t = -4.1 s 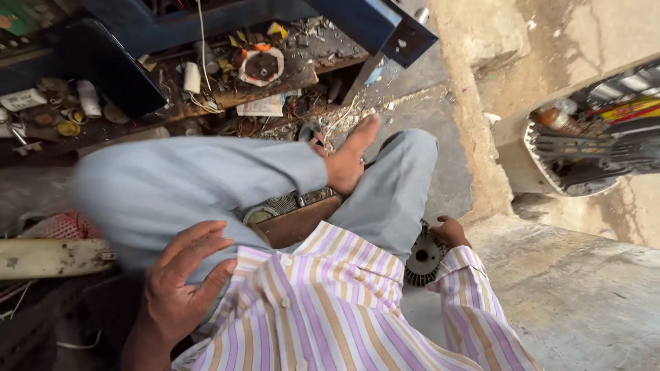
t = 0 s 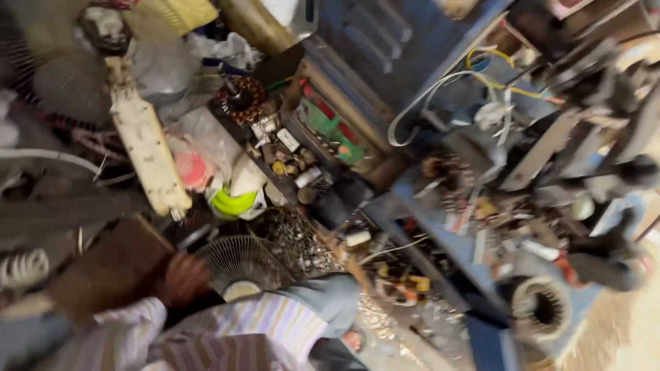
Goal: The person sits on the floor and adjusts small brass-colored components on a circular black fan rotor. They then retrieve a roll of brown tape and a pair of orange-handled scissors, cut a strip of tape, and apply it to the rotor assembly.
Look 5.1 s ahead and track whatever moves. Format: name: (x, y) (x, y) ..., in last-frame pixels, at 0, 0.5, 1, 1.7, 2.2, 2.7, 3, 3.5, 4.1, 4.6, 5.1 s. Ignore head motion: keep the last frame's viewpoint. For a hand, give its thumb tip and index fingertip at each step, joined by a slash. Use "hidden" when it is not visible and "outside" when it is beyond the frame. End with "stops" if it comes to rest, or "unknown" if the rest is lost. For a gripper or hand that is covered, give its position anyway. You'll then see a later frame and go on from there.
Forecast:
brown sheet with a narrow tail: hidden hidden hidden hidden (312, 84) (306, 114) (300, 151) (357, 129) (360, 133) (320, 288) (439, 309)
roll of beige tape: hidden (306, 91) (306, 91) (306, 91) (306, 91) (306, 91) (306, 91) (338, 97) (286, 85) (284, 262) (402, 289)
left hand: (210, 283)/(209, 273) (239, 287)/(241, 273) (285, 91)/(284, 87) (328, 109)/(322, 106) (305, 78)/(302, 81) unknown

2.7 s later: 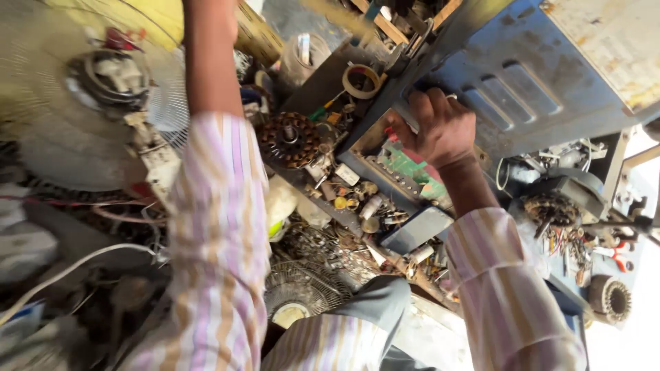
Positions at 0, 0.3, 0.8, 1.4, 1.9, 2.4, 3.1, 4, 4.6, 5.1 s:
brown sheet with a narrow tail: (344, 102) (383, 169) (410, 115) (414, 119) (381, 286) (489, 277) hidden (451, 276) (386, 288) (380, 306)
roll of beige tape: (361, 80) (361, 80) (352, 63) (319, 70) (357, 279) (455, 266) hidden hidden hidden hidden
right hand: (396, 109)/(414, 93) (353, 199)/(351, 160) (414, 108)/(421, 88) (413, 115)/(424, 104) (368, 286)/(364, 274) (476, 274)/(467, 267) (536, 263)/(526, 246) (498, 258)/(487, 247) (391, 319)/(375, 319) outside/(424, 367)

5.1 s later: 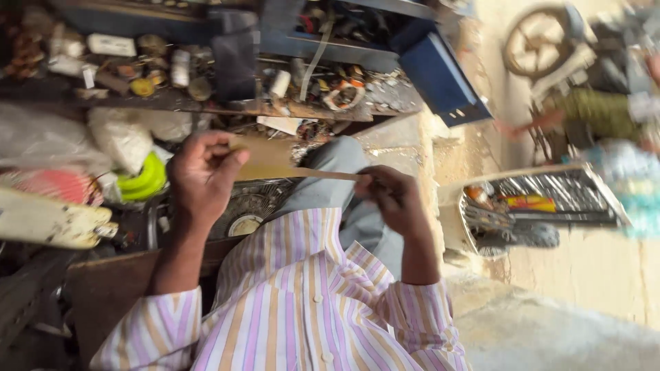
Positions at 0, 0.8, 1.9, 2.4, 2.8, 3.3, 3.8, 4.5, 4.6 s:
brown sheet with a narrow tail: (264, 158) (240, 199) (77, 259) (201, 180) (186, 191) (224, 238) (243, 235) (208, 216) (196, 216)
black ribbed plastic spool: hidden hidden (415, 242) (426, 248) (439, 255) (462, 267) (260, 215) (269, 224) (269, 224)
left hand: (243, 155)/(230, 140) (211, 195)/(195, 185) (139, 225)/(126, 215) (174, 173)/(171, 158) (157, 187)/(154, 171) (193, 234)/(185, 216) (219, 230)/(214, 214) (189, 216)/(181, 206) (172, 219)/(166, 211)
right hand: (365, 182)/(359, 178) (360, 220)/(351, 213) (522, 70)/(513, 73) (403, 235)/(400, 234) unknown

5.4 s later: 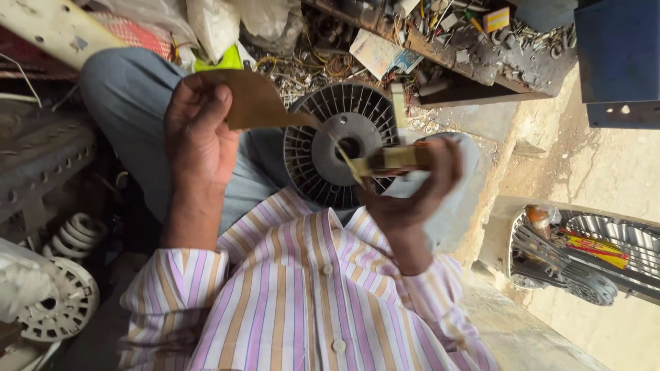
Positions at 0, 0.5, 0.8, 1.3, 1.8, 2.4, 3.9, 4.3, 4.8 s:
brown sheet with a narrow tail: (251, 99) (242, 115) (285, 126) (280, 118) (219, 77) (200, 35) (208, 33) (207, 43) (270, 6)
small motor with shaft and coil: (397, 159) (351, 139) (333, 128) stops
orange-handled scissors: outside outside outside outside outside outside outside outside (339, 184)
left hand: (222, 91)/(215, 74) (208, 107)/(202, 88) (236, 128)/(227, 118) (245, 122)/(199, 95) (196, 92)/(180, 72) (196, 67)/(168, 21) (198, 66)/(173, 22) (196, 73)/(170, 33) (243, 46)/outside
right hand: (364, 165)/(438, 145) (342, 161)/(384, 110) (369, 169)/(413, 115) (469, 133)/(464, 126) outside outside outside outside (349, 212)/(332, 158)

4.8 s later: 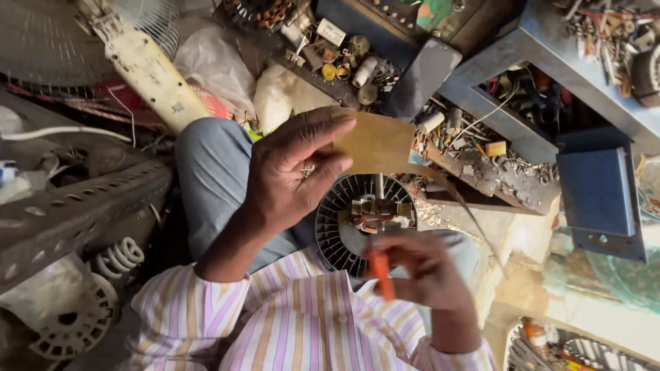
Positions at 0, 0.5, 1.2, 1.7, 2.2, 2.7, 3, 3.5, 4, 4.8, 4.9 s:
brown sheet with a narrow tail: (375, 142) (370, 175) (370, 178) (376, 208) (368, 214) (356, 215) (316, 174) (335, 188) (339, 187) (342, 187) (346, 192)
orange-handled scissors: (379, 268) (348, 239) (347, 241) (351, 244) (344, 243) (334, 253) (328, 270) (340, 244) stops
left hand: (345, 158)/(349, 119) (339, 188)/(343, 155) (343, 191)/(347, 161) (348, 217)/(357, 186) (338, 224)/(345, 195) (345, 214)/(347, 200) (304, 172)/(310, 160) (324, 187)/(317, 174) (330, 186)/(318, 166) (333, 187)/(321, 170) (334, 189)/(323, 171)
right hand: (384, 294)/(378, 245) (350, 271)/(340, 215) (347, 264)/(342, 216) (346, 264)/(340, 213) (344, 263)/(343, 223) (335, 268)/(331, 233) (332, 291)/(319, 246) (341, 270)/(332, 222) (342, 272)/(328, 222) (337, 268)/(330, 222) (342, 266)/(336, 222)

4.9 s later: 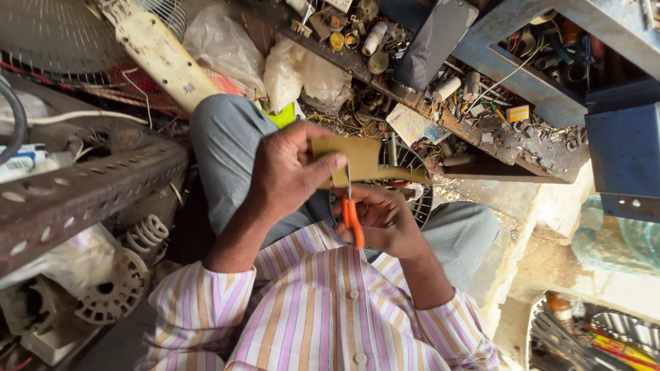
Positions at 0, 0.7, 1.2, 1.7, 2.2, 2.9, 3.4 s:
brown sheet with a narrow tail: (353, 159) (350, 176) (351, 184) (350, 189) (354, 115) outside outside
orange-handled scissors: (351, 212) (346, 218) (342, 224) (339, 224) (505, 192) (522, 143) (556, 142)
left hand: (340, 156)/(329, 138) (339, 181)/(334, 166) (340, 191)/(336, 173) (356, 188)/(348, 185) (344, 100)/(344, 110) outside outside/(647, 49)
right hand: (351, 235)/(344, 192) (346, 237)/(343, 186) (339, 236)/(337, 198) (332, 236)/(330, 204) (497, 209)/(512, 172) (520, 147)/(519, 144) outside

